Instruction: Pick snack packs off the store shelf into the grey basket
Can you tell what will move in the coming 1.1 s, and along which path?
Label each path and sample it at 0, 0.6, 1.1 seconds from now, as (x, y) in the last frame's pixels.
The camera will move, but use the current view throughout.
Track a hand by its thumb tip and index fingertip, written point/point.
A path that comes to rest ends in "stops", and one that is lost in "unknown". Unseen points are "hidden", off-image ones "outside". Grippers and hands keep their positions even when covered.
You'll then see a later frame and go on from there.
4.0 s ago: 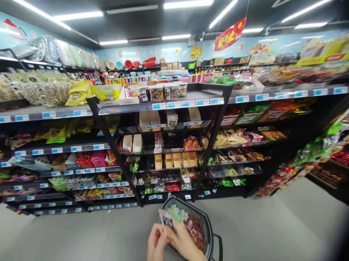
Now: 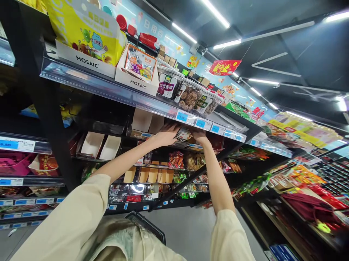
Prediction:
left hand: (176, 138)/(181, 128) (171, 151)/(177, 144) outside
right hand: (188, 130)/(187, 130) (195, 139)/(193, 134) (164, 223)/(161, 223)

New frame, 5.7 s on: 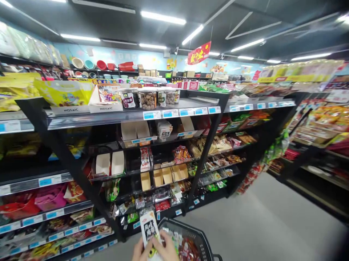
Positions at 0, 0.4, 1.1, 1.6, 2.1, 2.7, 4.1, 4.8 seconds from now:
white kelp snack pack with black label: (151, 232) (164, 217) (163, 221) (164, 219) (163, 227) (156, 232) (156, 224) (160, 223)
right hand: (152, 237)/(153, 241) (163, 232)/(166, 243) (161, 242)/(164, 254) (164, 243)/(165, 251) (161, 252)/outside outside (161, 246)/outside (166, 243)/outside

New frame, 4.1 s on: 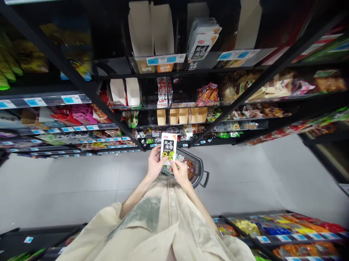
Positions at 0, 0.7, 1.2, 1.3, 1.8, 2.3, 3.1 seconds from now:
white kelp snack pack with black label: (168, 149) (172, 149) (172, 149) (172, 148) (174, 154) (171, 154) (211, 89)
left hand: (168, 156)/(161, 146) (172, 160)/(167, 150) (172, 159)/(166, 149) (171, 159)/(166, 149) (171, 163)/(169, 153) (169, 163)/(165, 155) (168, 163)/(166, 161)
right hand: (171, 161)/(171, 171) (175, 161)/(175, 171) (175, 160)/(175, 171) (175, 160)/(174, 169) (180, 145)/(180, 145) (175, 145)/(179, 150) (229, 84)/(225, 88)

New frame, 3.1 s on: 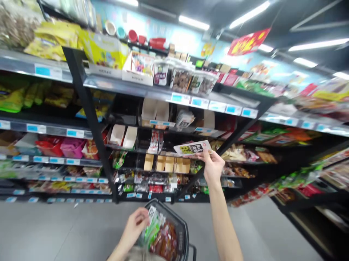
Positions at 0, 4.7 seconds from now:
white kelp snack pack with black label: (193, 148) (187, 120)
left hand: (151, 217)/(148, 214) (142, 248)/(147, 247)
right hand: (204, 148)/(202, 149) (136, 224)/(132, 224)

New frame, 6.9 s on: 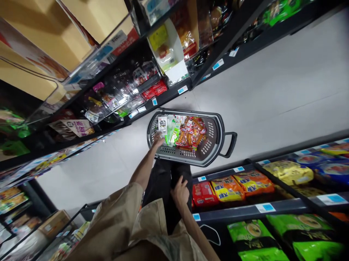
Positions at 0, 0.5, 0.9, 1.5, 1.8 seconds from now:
white kelp snack pack with black label: (162, 125) (162, 131) (159, 164) outside hidden
left hand: (163, 139)/(162, 134) (162, 140)/(163, 140) (160, 175)/(160, 172) outside outside
right hand: (174, 187)/(183, 177) (171, 188)/(180, 177) (171, 194)/(180, 183) outside unknown

